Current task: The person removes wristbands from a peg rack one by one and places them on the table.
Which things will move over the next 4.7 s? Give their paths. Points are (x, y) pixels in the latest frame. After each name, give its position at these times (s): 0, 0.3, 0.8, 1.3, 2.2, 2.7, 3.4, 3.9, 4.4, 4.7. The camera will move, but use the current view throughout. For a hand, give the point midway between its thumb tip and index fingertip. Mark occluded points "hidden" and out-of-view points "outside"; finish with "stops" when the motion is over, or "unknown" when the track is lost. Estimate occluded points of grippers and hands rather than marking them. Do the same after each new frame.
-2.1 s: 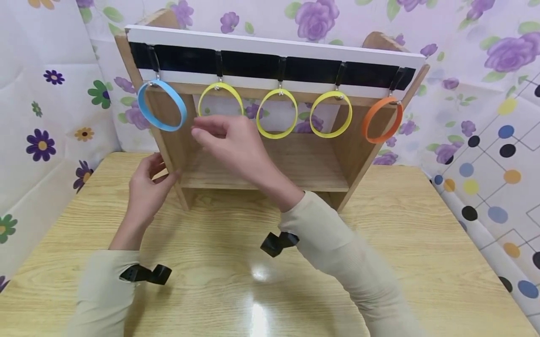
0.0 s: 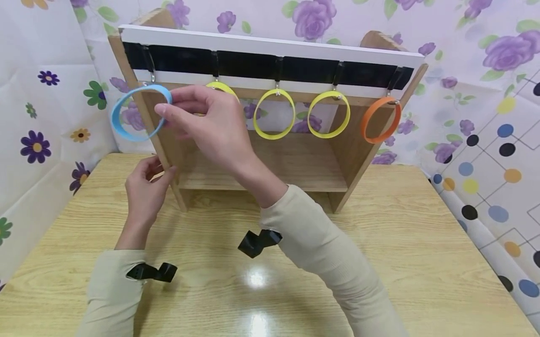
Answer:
blue wristband: (141, 112) (149, 138) (191, 167) (230, 190) (281, 210) (298, 223) (297, 228) stops
right hand: (163, 108) (173, 129) (208, 158) (243, 182) (291, 206) (306, 218) (304, 225) (305, 224) (309, 211) (297, 203)

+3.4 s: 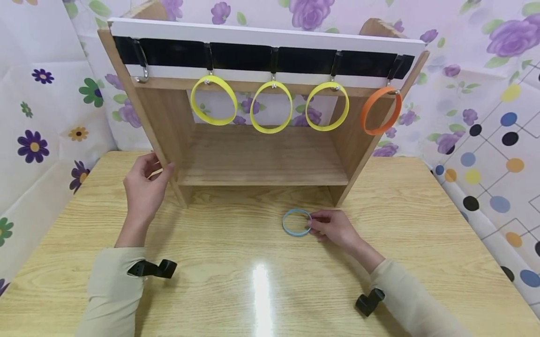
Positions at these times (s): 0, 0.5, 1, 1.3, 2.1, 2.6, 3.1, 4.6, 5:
yellow wristband: (213, 100) (213, 100) (213, 100) (213, 100) (213, 100) (213, 100) (210, 101) (206, 145) (230, 171)
right hand: (305, 219) (306, 218) (310, 205) (297, 197) (257, 142) (234, 127) (223, 123) (224, 152) (245, 178)

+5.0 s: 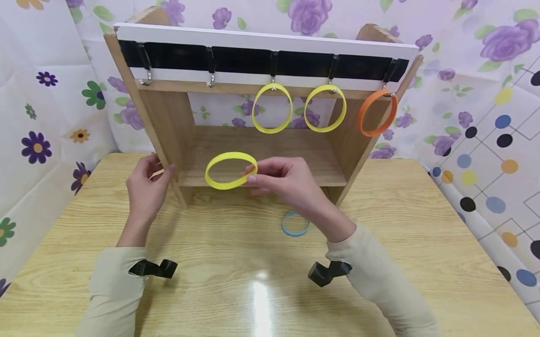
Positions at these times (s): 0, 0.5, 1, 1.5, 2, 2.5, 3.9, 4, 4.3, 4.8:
yellow wristband: (231, 170) (271, 193) (287, 206) (310, 216) (324, 221) stops
right hand: (245, 178) (279, 195) (295, 205) (316, 211) (329, 214) (331, 216) (314, 192) (311, 185) (296, 171) (281, 141)

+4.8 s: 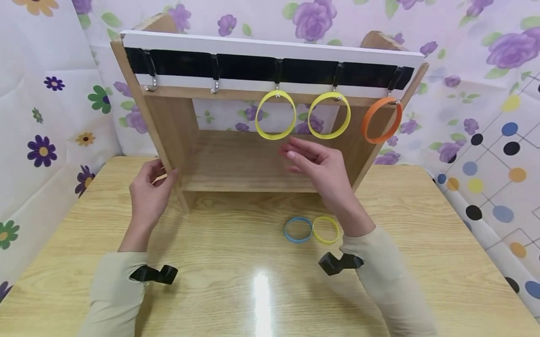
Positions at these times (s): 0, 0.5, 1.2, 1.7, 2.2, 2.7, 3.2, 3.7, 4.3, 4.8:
yellow wristband: (276, 115) (275, 115) (269, 115) (270, 135) (279, 163) (297, 188) (315, 205) (336, 218) (355, 226) (353, 229)
right hand: (284, 147) (273, 139) (271, 136) (274, 151) (288, 170) (307, 187) (322, 202) (344, 210) (358, 217) (356, 221)

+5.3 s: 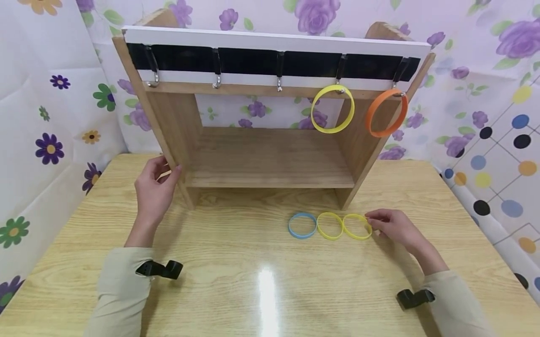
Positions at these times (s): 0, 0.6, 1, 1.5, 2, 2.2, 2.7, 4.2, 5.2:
yellow wristband: (332, 109) (332, 109) (332, 109) (332, 109) (332, 109) (332, 109) (324, 100) (305, 219) (304, 249)
right hand: (361, 216) (350, 201) (346, 181) (332, 152) (323, 135) (321, 131) (319, 123) (315, 211) (314, 239)

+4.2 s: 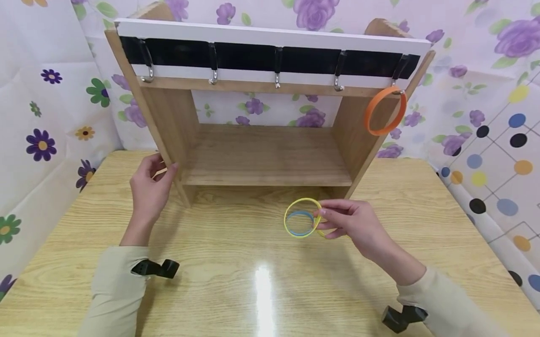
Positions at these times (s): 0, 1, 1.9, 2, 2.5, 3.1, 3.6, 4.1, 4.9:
yellow wristband: (303, 217) (301, 248) (304, 252) stops
orange wristband: (386, 110) (386, 110) (386, 110) (386, 110) (386, 110) (386, 110) (386, 110) (386, 111) (394, 102)
right hand: (313, 209) (311, 237) (311, 243) (312, 244) (320, 230) (353, 177) (366, 144) (370, 136) (390, 120)

